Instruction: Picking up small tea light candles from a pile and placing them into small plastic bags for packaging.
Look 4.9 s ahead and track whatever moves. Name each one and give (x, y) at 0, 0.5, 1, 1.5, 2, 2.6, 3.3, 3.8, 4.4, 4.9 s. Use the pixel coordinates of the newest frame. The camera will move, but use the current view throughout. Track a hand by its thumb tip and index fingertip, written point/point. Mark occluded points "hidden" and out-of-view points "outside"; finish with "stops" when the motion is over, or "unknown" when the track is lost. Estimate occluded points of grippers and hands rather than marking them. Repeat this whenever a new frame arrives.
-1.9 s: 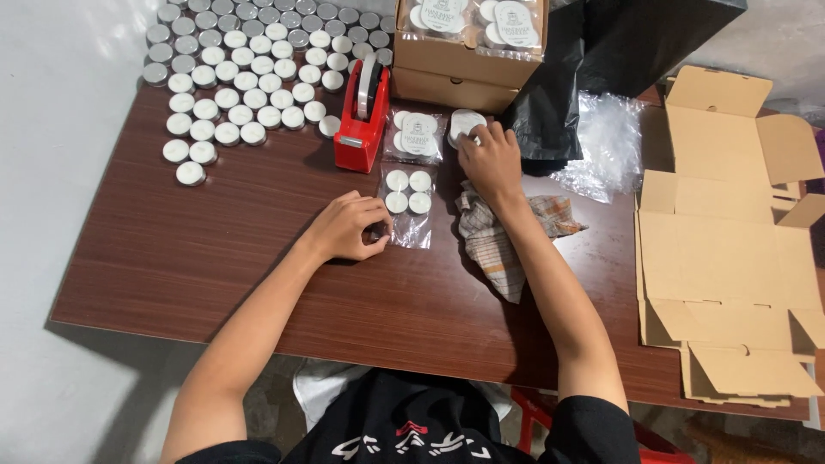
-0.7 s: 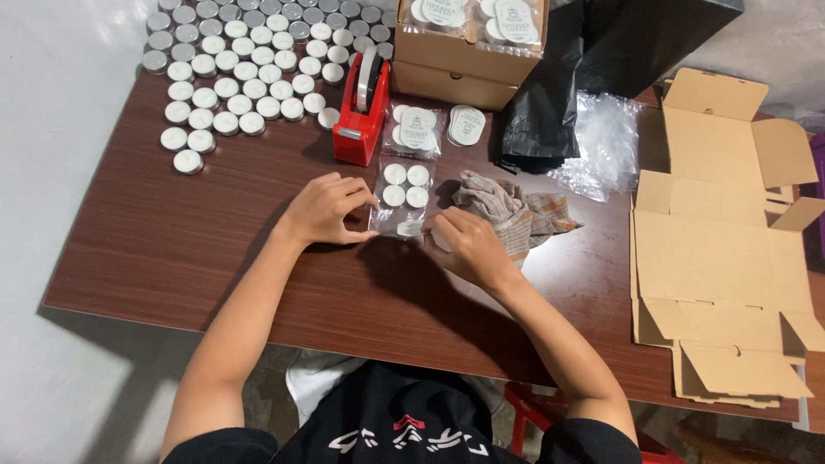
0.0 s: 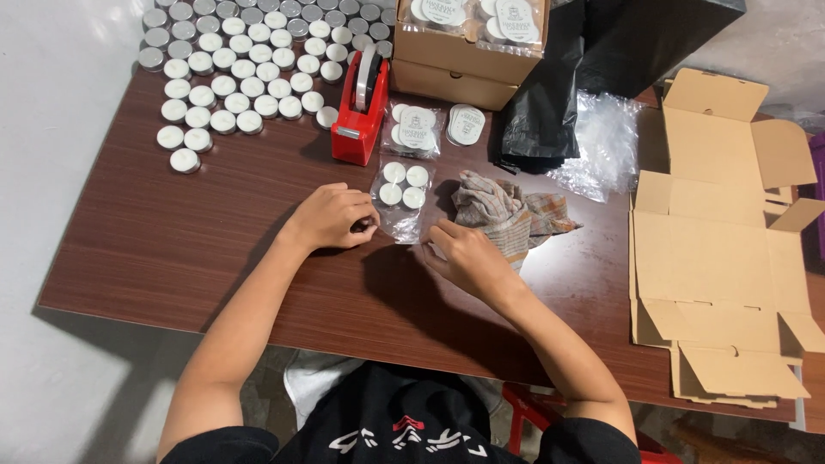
white oval label card: (410, 233) (407, 245) (401, 233) (405, 208) (401, 190) (402, 183) stops
left hand: (375, 228)/(370, 222) (379, 229)/(371, 221) (383, 220)/(378, 215) (384, 218)/(381, 214) (390, 223)/(386, 217) (390, 228)/(387, 218) (387, 232)/(387, 219) (387, 231)/(386, 217) (368, 237)/(371, 205) (371, 223)/(374, 218)
right hand: (426, 248)/(427, 247) (425, 257)/(429, 255) (410, 245)/(421, 249) (407, 225)/(418, 236) (405, 226)/(414, 206) (397, 226)/(412, 200) (392, 230)/(405, 202) (394, 232)/(402, 203) (432, 232)/(426, 221) (427, 226)/(430, 216)

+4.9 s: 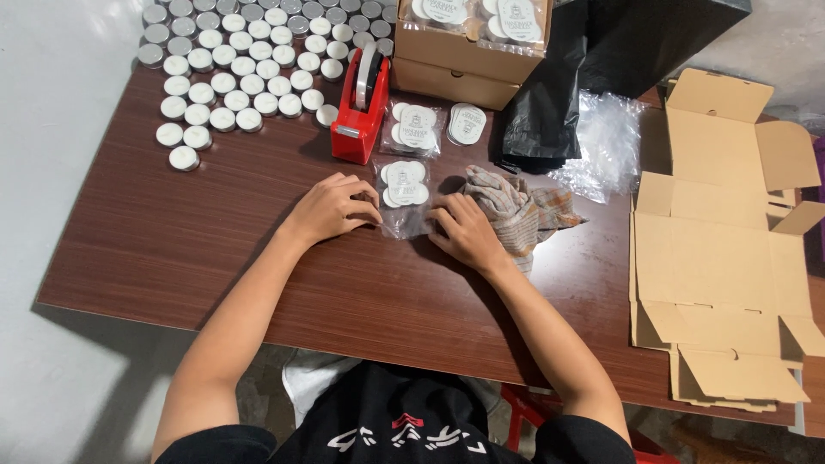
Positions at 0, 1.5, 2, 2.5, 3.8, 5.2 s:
clear bag of four tea lights: (404, 192) (406, 226) (403, 222) (402, 220) (396, 233) (409, 210)
left hand: (370, 223)/(373, 218) (392, 218)/(390, 177) (390, 213)/(390, 170) (393, 212)/(390, 171) (384, 204)/(387, 170) (392, 239)/(388, 210)
right hand: (427, 226)/(430, 216) (434, 205)/(453, 175) (429, 211)/(445, 181) (427, 211)/(439, 183) (431, 215)/(431, 208) (416, 230)/(427, 208)

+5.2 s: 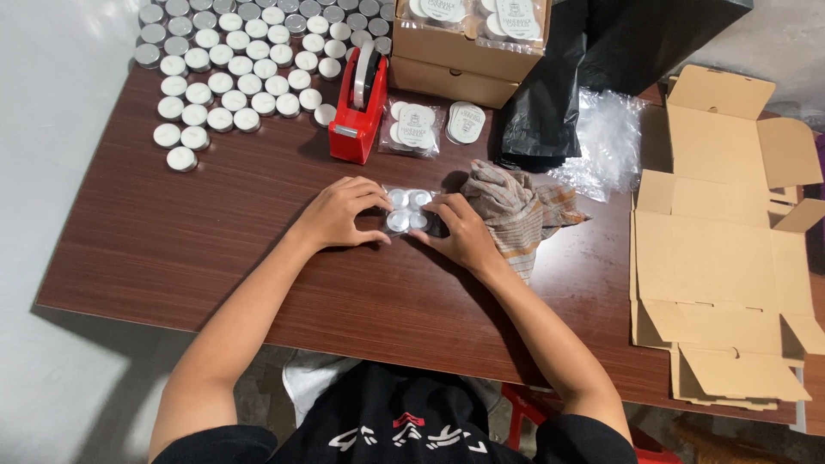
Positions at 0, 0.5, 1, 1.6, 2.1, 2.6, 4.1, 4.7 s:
left hand: (390, 240)/(386, 210) (395, 229)/(398, 206) (395, 229)/(398, 199) (396, 222)/(398, 203) (392, 221)/(394, 202) (376, 173)/(365, 168) (348, 140)/(348, 149) (344, 149)/(341, 156)

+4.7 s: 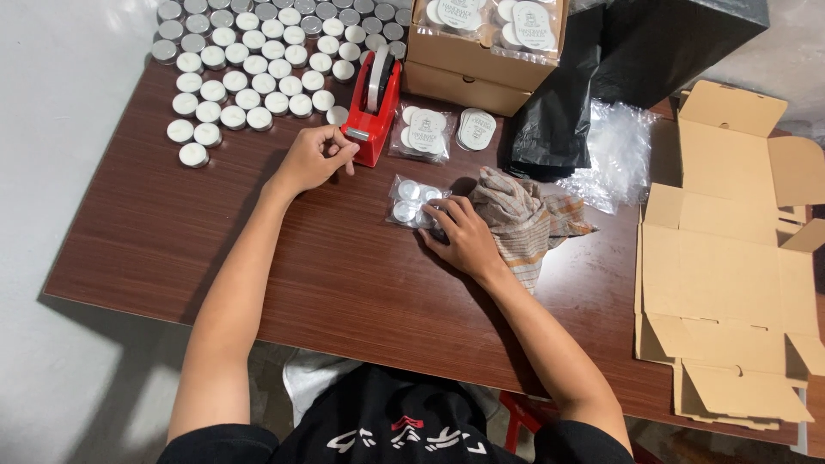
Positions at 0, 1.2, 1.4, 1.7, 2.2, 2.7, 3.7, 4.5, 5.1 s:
left hand: (355, 150)/(352, 157) (388, 207)/(404, 187) (387, 209)/(409, 181) (387, 213)/(414, 178) (395, 213)/(417, 171) (397, 218)/(420, 169) (401, 226)/(427, 199) (399, 224)/(410, 207) (401, 222)/(410, 207)
right hand: (423, 228)/(425, 208) (425, 226)/(431, 205) (427, 225)/(434, 206) (428, 224)/(436, 202) (426, 224)/(437, 204) (429, 221)/(439, 202) (436, 206)/(436, 206) stops

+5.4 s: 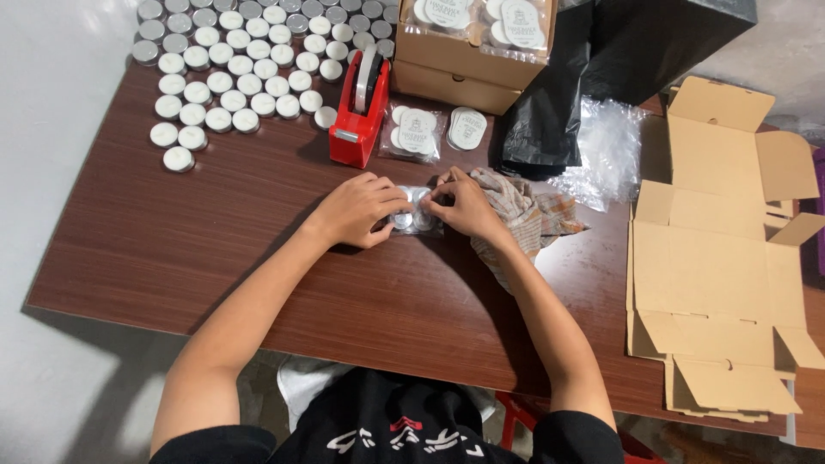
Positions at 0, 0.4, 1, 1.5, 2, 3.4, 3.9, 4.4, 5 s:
clear bag of four tea lights: (415, 210) (415, 210) (414, 211) (414, 211) (414, 211) (413, 217) (410, 182) stops
left hand: (392, 226)/(407, 209) (389, 226)/(410, 219) (391, 225)/(413, 219) (390, 226)/(408, 222) (389, 226)/(408, 224) (399, 216)/(396, 193) (377, 207)/(393, 184) (381, 197)/(363, 191) (334, 143)/(315, 160)
right hand: (427, 204)/(429, 201) (426, 207)/(428, 201) (424, 206)/(428, 190) (422, 209)/(430, 190) (420, 211)/(430, 191) (419, 214)/(430, 197) (424, 215)/(422, 202) (416, 208)/(412, 191) (518, 144)/(524, 134)

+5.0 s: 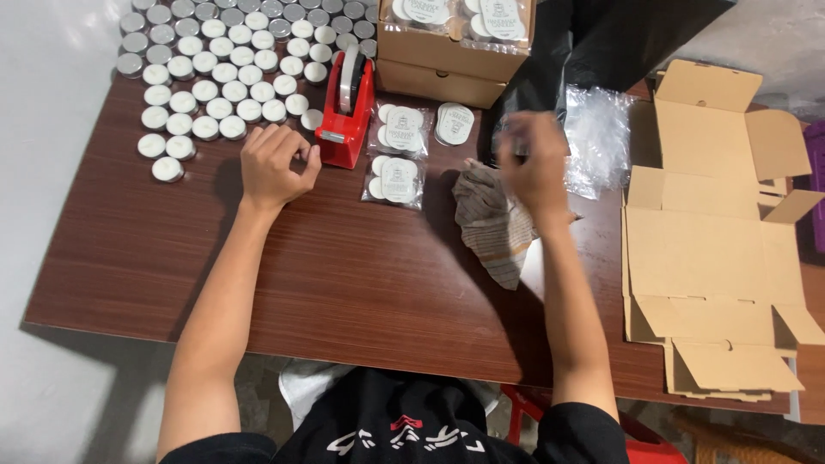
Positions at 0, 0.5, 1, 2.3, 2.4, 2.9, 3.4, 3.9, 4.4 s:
empty clear plastic bag: hidden hidden (582, 164) (476, 173) (462, 183) (450, 189) (436, 219) (419, 223) (430, 206)
left hand: (318, 144)/(300, 161) (323, 148)/(307, 165) (336, 161)/(319, 177) (407, 202)/(408, 166) (416, 206)/(410, 168) (417, 203)/(414, 198) (384, 196)/(412, 172) (406, 205)/(407, 201) (417, 233)/(418, 188)
right hand: (502, 134)/(506, 123) (585, 170)/(590, 161) (587, 165)/(599, 145) (506, 145)/(506, 143) (476, 159)/(476, 158) (478, 151)/(476, 146) (464, 172)/(464, 167) (463, 210)/(455, 188) (463, 195)/(466, 161)

